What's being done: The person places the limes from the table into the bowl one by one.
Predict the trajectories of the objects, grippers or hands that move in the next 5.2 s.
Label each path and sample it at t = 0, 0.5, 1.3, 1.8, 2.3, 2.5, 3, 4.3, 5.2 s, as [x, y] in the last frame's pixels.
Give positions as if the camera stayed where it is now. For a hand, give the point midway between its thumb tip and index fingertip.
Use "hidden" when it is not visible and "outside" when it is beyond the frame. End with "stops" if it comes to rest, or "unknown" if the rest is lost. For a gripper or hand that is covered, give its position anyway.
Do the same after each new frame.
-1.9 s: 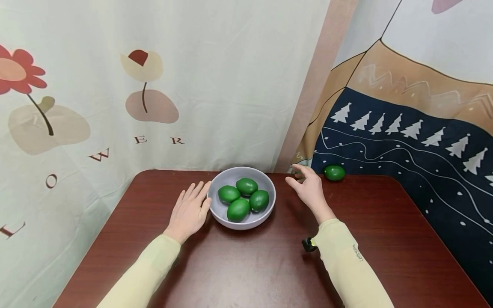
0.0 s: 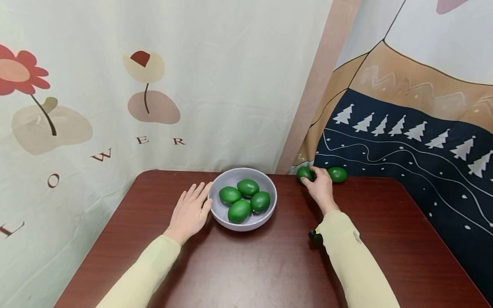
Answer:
green lime: [305, 175] [305, 175] [304, 175] [303, 179] [302, 181] [302, 183] [301, 185] [299, 184] [293, 179]
right hand: [300, 173] [299, 173] [298, 175] [297, 178] [296, 181] [296, 182] [295, 184] [294, 183] [288, 180]

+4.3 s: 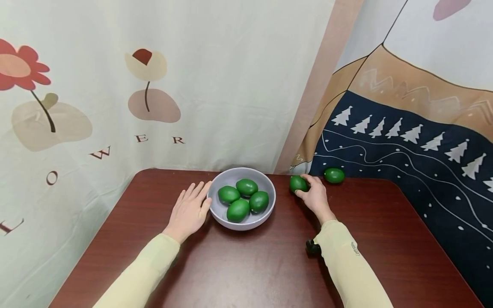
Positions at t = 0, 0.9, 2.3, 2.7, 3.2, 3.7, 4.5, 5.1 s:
green lime: [298, 184] [293, 179] [282, 178] [277, 179] [272, 182] [268, 186] [262, 195] [256, 204]
right hand: [293, 184] [286, 180] [275, 179] [271, 180] [267, 183] [262, 186] [255, 194] [251, 202]

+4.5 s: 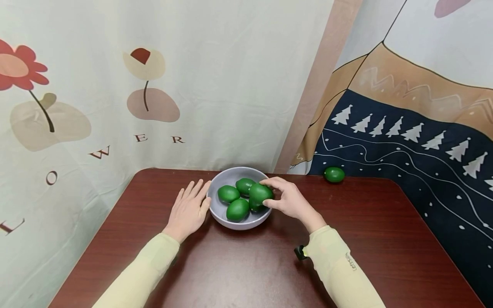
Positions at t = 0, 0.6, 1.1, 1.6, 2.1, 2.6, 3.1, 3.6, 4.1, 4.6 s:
green lime: [261, 194] [256, 203] [254, 208] [253, 210] [251, 213] stops
right hand: [255, 193] [250, 202] [249, 206] [248, 208] [248, 207] [252, 199] [260, 191] [268, 189] [274, 186] [284, 183]

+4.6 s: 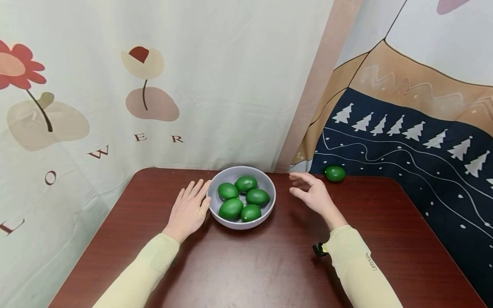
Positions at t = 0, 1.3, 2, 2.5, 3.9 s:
right hand: [284, 182] [320, 173] [329, 173] [330, 172] [328, 177]

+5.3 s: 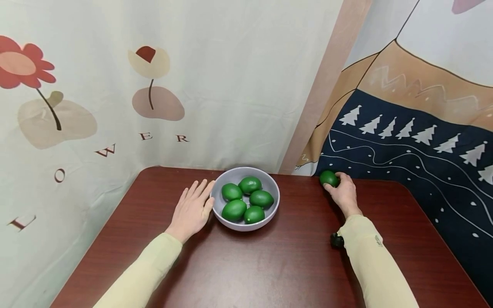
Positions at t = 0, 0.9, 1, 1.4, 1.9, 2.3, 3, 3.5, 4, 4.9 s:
green lime: [329, 179] [327, 179] [326, 179] [325, 177] [323, 176] [319, 174] [314, 171] [311, 171] [307, 170] [297, 172]
right hand: [326, 179] [325, 179] [325, 179] [323, 177] [320, 176] [317, 174] [311, 173] [307, 172] [303, 172] [292, 173]

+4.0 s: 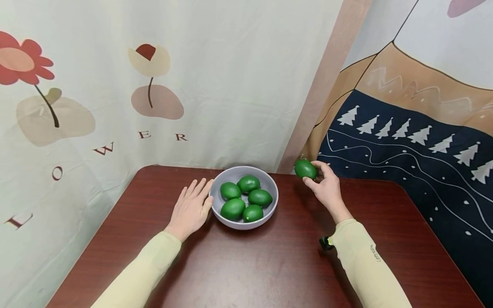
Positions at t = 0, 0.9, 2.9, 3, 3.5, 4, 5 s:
green lime: [306, 169] [295, 171] [268, 187] [267, 187] [259, 194] [253, 196] hidden
right hand: [301, 171] [291, 172] [262, 185] [260, 186] [252, 191] [245, 193] unknown

